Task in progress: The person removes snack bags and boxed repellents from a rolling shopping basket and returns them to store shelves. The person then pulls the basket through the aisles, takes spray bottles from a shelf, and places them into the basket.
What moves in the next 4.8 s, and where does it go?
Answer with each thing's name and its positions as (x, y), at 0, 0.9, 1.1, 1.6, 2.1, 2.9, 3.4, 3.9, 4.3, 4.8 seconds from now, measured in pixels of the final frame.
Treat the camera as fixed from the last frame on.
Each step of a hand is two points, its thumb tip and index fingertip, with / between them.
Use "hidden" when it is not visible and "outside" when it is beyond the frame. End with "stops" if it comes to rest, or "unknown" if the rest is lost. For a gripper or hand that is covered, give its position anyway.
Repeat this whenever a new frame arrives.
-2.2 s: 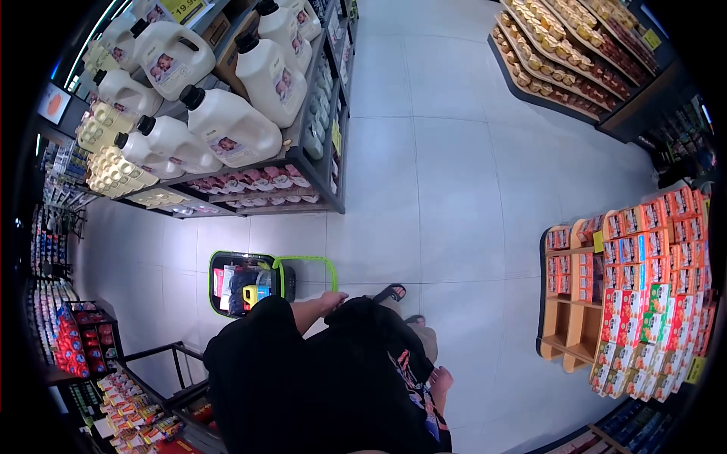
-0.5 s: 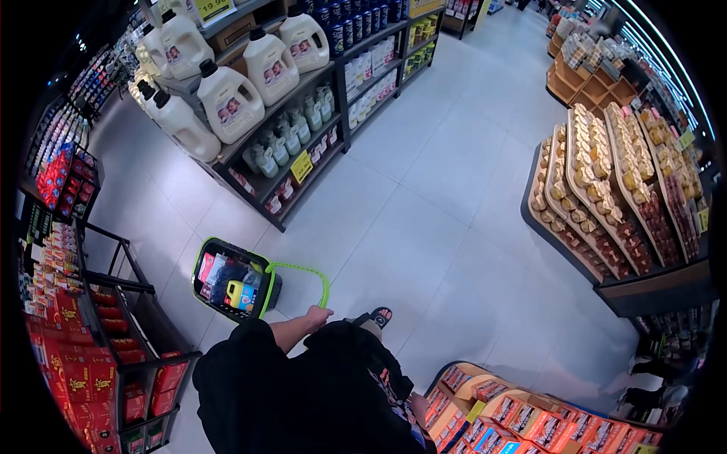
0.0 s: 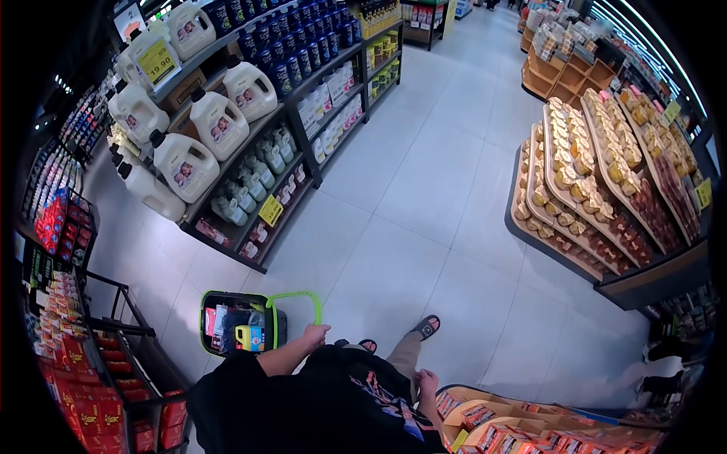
black rolling shopping basket with green handle: (240, 323) (304, 291) (313, 274) (332, 230) (364, 195) (394, 169) (385, 157) (398, 128) (409, 113) (424, 93)
left hand: (329, 327)/(324, 330) (374, 268)/(372, 273) (391, 245)/(389, 249) (402, 203)/(402, 206) (406, 173)/(408, 176) (442, 151)/(442, 158) (431, 129)/(433, 134) (427, 108)/(430, 114) (430, 108)/(431, 114) (436, 96)/(439, 96)
right hand: (422, 370)/(421, 369) (498, 296)/(494, 298) (490, 266)/(487, 269) (509, 205)/(507, 207) (504, 191)/(503, 195) (500, 139)/(499, 144) (484, 109)/(484, 113) (474, 92)/(475, 96) (477, 86)/(476, 89) (492, 100)/(492, 103)

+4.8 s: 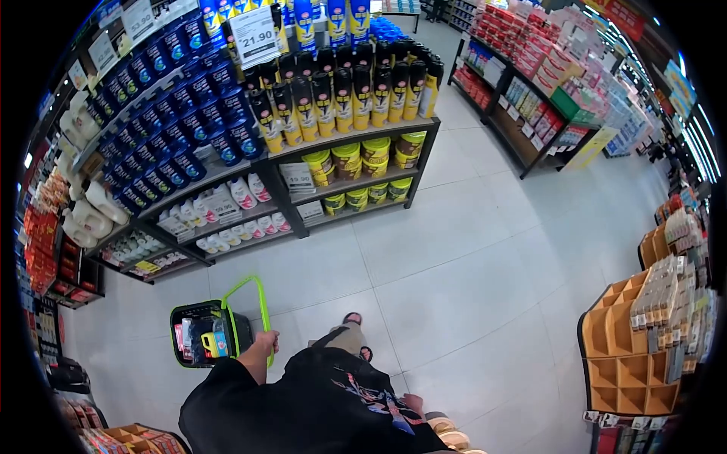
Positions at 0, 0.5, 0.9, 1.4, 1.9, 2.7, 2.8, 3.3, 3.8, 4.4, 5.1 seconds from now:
black rolling shopping basket with green handle: (207, 334) (264, 283) (327, 230) (418, 212) (490, 188) (512, 134) (515, 132) (538, 140) (551, 136) (564, 121) (550, 122)
left hand: (277, 332)/(275, 337) (330, 289)/(329, 294) (369, 264)/(368, 269) (403, 247)/(404, 251) (450, 229)/(452, 234) (506, 193)/(501, 201) (508, 192)/(505, 199) (515, 185)/(516, 186) (527, 177)/(526, 179) (533, 162)/(533, 165) (522, 160)/(521, 165)
right hand: (405, 393)/(402, 393) (452, 334)/(449, 335) (484, 294)/(481, 296) (515, 277)/(511, 280) (540, 267)/(538, 270) (558, 202)/(556, 206) (554, 199)/(552, 202) (565, 180)/(563, 182) (562, 186)/(561, 188) (568, 188)/(566, 190) (560, 175)/(559, 178)

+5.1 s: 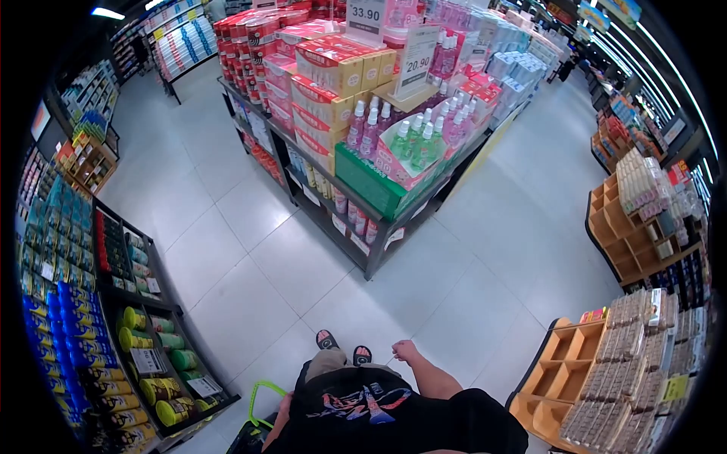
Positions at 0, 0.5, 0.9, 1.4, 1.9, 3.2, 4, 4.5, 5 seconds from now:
black rolling shopping basket with green handle: (250, 440) (235, 414) (232, 402) (262, 389) (289, 411) stops
left hand: (293, 391)/(297, 393) (284, 377)/(286, 380) (289, 374)/(289, 376) (300, 369)/(299, 370) (323, 313)/(324, 315) (406, 144)/(394, 130) (407, 147)/(397, 132) (398, 143)/(387, 129) (399, 146)/(393, 130)
right hand: (392, 347)/(392, 349) (389, 337)/(388, 339) (391, 332)/(393, 333) (414, 298)/(415, 302) (443, 240)/(440, 240) (424, 152)/(426, 144) stops

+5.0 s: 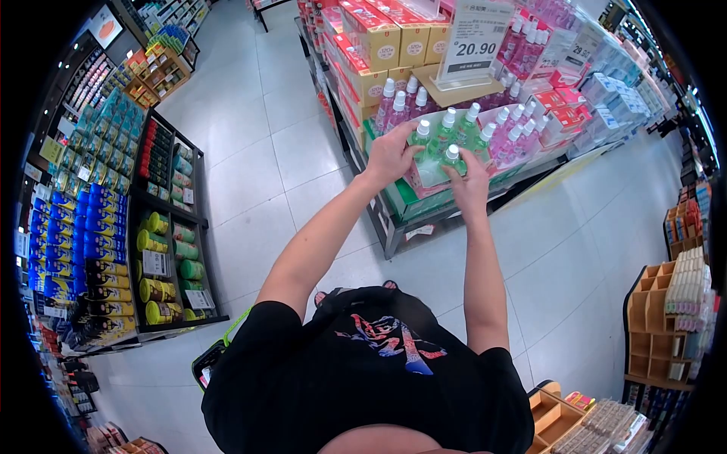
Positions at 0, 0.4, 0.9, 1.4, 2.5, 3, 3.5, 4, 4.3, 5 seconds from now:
green spray bottle with white cap: (418, 141) (414, 131) (426, 146) (418, 134) (423, 134) (428, 151) (424, 162) (439, 183) (416, 196) (306, 238)
green spray bottle with white cap: (453, 162) (460, 151) (462, 152) (459, 153) (460, 153) (487, 161) (485, 172) (484, 186) (447, 199) (334, 212)
left hand: (420, 146)/(417, 124) (418, 142)/(412, 119) (429, 152)/(423, 133) (423, 143)/(414, 122) (430, 132)/(426, 112) (425, 104)/(455, 107) (420, 116)/(453, 121) (452, 208)/(443, 156) (423, 207)/(417, 174) (286, 249)/(277, 236)
right hand: (450, 166)/(459, 149) (453, 159)/(464, 144) (452, 156)/(465, 145) (452, 156)/(466, 146) (451, 155)/(462, 143) (510, 144)/(478, 140) (509, 157)/(475, 141) (457, 199)/(471, 156) (430, 207)/(440, 173) (300, 239)/(295, 220)

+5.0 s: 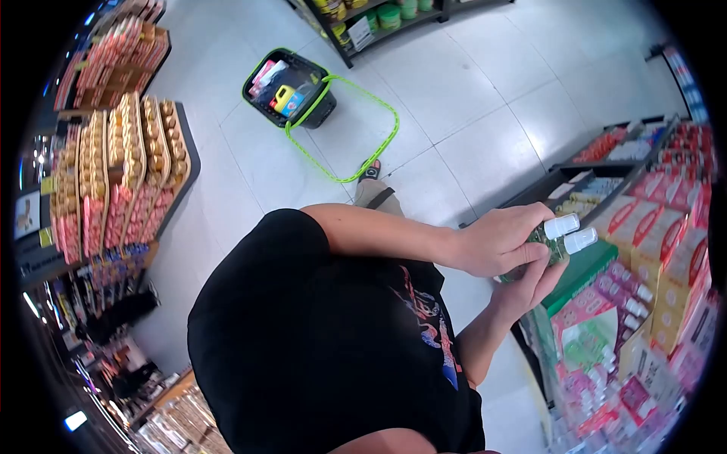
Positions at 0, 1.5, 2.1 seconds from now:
green spray bottle with white cap: (536, 238) (256, 78) (304, 79)
green spray bottle with white cap: (553, 251) (275, 70) (304, 79)
left hand: (544, 252)/(551, 223) (264, 78)/(260, 70) (306, 80)/(305, 75)
right hand: (547, 253)/(561, 233) (272, 74)/(277, 67) (303, 81)/(305, 75)

